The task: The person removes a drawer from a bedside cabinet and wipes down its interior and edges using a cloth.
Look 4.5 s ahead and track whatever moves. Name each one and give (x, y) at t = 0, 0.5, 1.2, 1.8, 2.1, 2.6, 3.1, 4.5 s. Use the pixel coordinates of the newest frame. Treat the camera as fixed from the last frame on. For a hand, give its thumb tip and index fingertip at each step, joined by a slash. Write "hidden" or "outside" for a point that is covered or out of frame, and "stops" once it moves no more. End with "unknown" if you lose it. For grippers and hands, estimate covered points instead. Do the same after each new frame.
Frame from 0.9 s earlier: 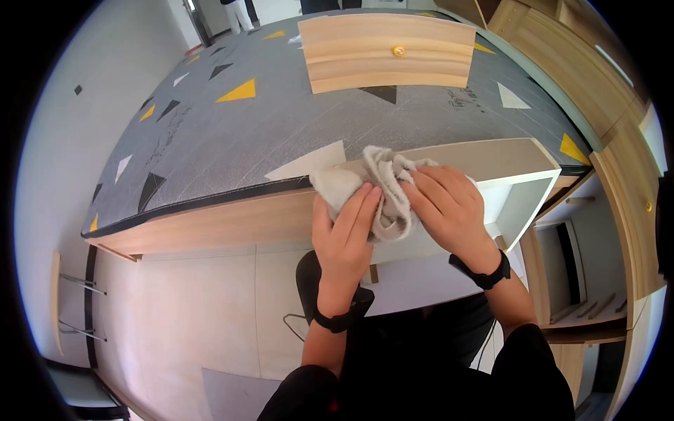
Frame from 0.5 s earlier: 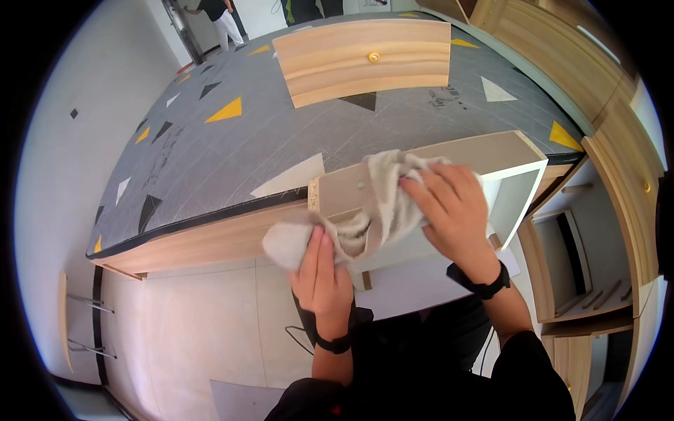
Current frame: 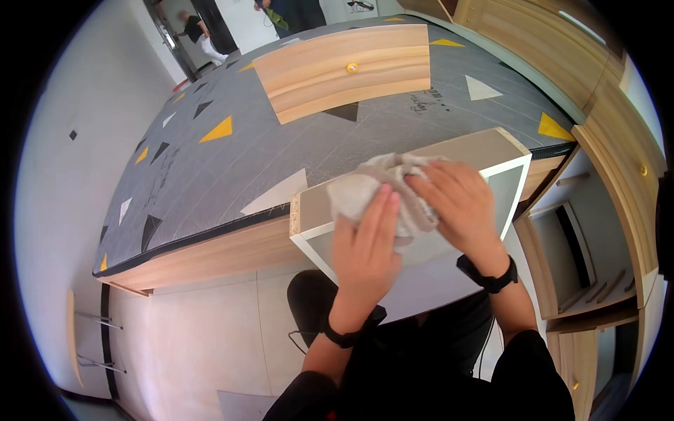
light grey cleaning cloth: (390, 193) (457, 170) (372, 205) (459, 175) (460, 173) (459, 176) (381, 204) (396, 202)
left hand: (386, 231)/(395, 188) (424, 201)/(439, 173) (339, 237)/(347, 201) (420, 198)/(435, 170) (420, 197)/(434, 172) (416, 202)/(430, 176) (339, 229)/(348, 198) (356, 226)/(358, 197)
right hand: (441, 191)/(423, 169) (493, 172)/(492, 146) (404, 198)/(394, 181) (500, 170)/(499, 146) (498, 172)/(498, 149) (491, 174)/(497, 151) (403, 193)/(400, 173) (408, 191)/(415, 169)

